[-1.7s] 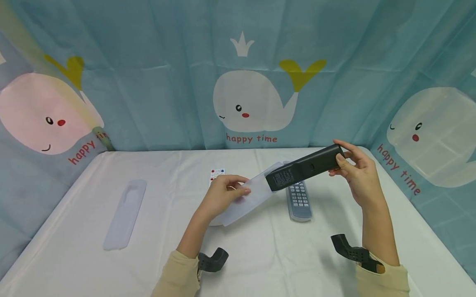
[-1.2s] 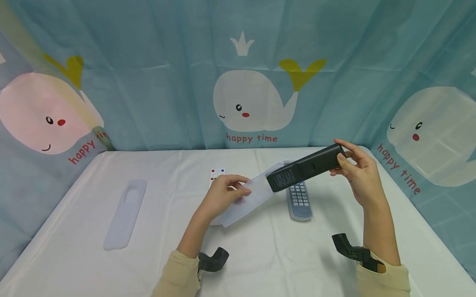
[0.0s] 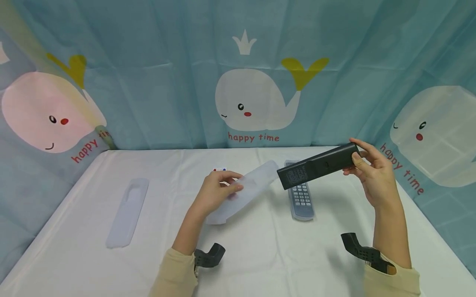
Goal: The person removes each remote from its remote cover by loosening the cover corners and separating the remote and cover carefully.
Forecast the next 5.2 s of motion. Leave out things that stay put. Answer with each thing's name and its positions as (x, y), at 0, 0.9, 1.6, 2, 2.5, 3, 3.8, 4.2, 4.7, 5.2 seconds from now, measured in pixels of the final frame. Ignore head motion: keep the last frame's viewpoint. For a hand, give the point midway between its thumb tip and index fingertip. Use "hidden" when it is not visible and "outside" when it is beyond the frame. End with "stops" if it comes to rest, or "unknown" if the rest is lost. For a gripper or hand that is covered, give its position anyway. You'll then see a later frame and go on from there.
black remote control: (318, 166) (300, 173) (288, 178) (280, 180) (274, 183) (271, 182) (270, 179) (271, 173) (272, 168) (271, 166)
translucent silicone remote cover: (242, 193) (240, 188) (233, 187) (222, 191) (207, 190) (188, 193) (172, 197) (167, 199) (164, 200) (162, 203)
left hand: (238, 184) (233, 180) (223, 181) (212, 185) (197, 186) (178, 188) (163, 193) (157, 195) (153, 194) (150, 196)
right hand: (345, 146) (325, 147) (306, 149) (299, 150) (289, 152) (286, 151) (284, 150) (283, 150) (280, 154) (276, 157)

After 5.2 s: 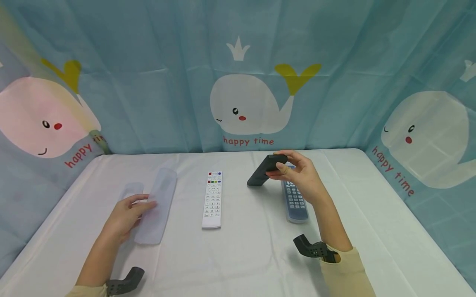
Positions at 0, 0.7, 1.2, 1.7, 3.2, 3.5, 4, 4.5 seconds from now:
black remote control: (266, 169) (266, 174) (262, 180) (259, 185) (249, 194) stops
left hand: (145, 200) (140, 202) (138, 205) (138, 205) (136, 207) (136, 209) (135, 208) (132, 206)
right hand: (270, 161) (268, 165) (263, 180) (257, 185) (248, 200) (248, 201) (248, 203) (250, 205)

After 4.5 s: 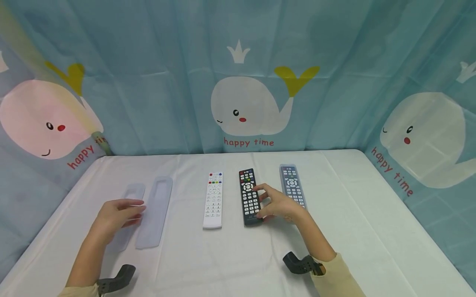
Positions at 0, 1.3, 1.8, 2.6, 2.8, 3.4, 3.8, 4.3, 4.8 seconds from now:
left hand: (134, 207) (145, 196) (153, 193) (184, 187) (192, 185) (214, 180) (231, 178) (252, 177) (268, 179)
right hand: (250, 206) (264, 187) (273, 177) (285, 173) (286, 173) (292, 172) (294, 173) (296, 175) (297, 176)

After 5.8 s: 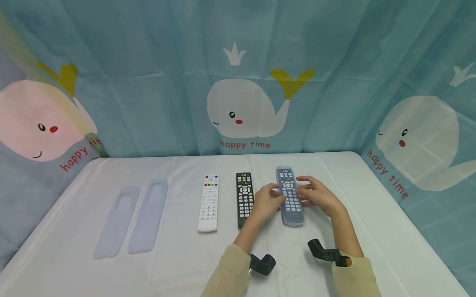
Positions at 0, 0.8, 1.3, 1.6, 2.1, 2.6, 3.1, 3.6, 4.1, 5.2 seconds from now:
black remote in translucent cover: (289, 196) (289, 196) (290, 194) (290, 192) (287, 190) (284, 188) (284, 186) (284, 184) (284, 182) (286, 174)
left hand: (280, 192) (280, 196) (281, 195) (281, 193) (276, 187) (273, 186) (272, 185) (273, 183) (273, 179) (272, 169)
right hand: (294, 185) (293, 191) (293, 189) (294, 186) (290, 184) (289, 182) (287, 180) (287, 177) (290, 172) (289, 169)

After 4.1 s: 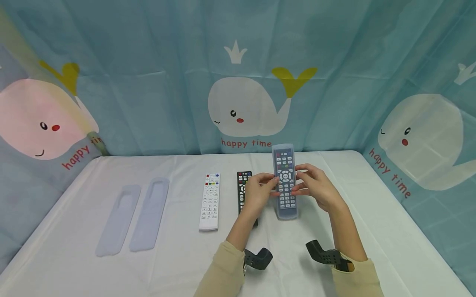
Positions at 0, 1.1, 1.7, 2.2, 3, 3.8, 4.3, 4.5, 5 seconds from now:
right hand: (291, 171) (290, 168) (290, 172) (288, 173) (286, 176) stops

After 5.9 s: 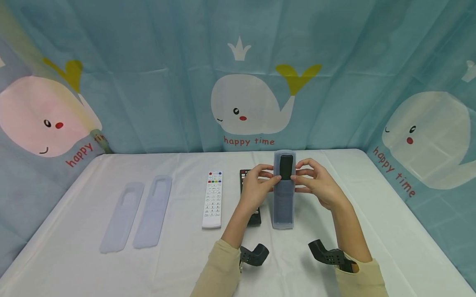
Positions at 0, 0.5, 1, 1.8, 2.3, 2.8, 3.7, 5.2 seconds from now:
left hand: (274, 172) (274, 171) (276, 167) stops
right hand: (290, 173) (291, 167) (291, 161) (293, 159) (293, 160) (293, 164) stops

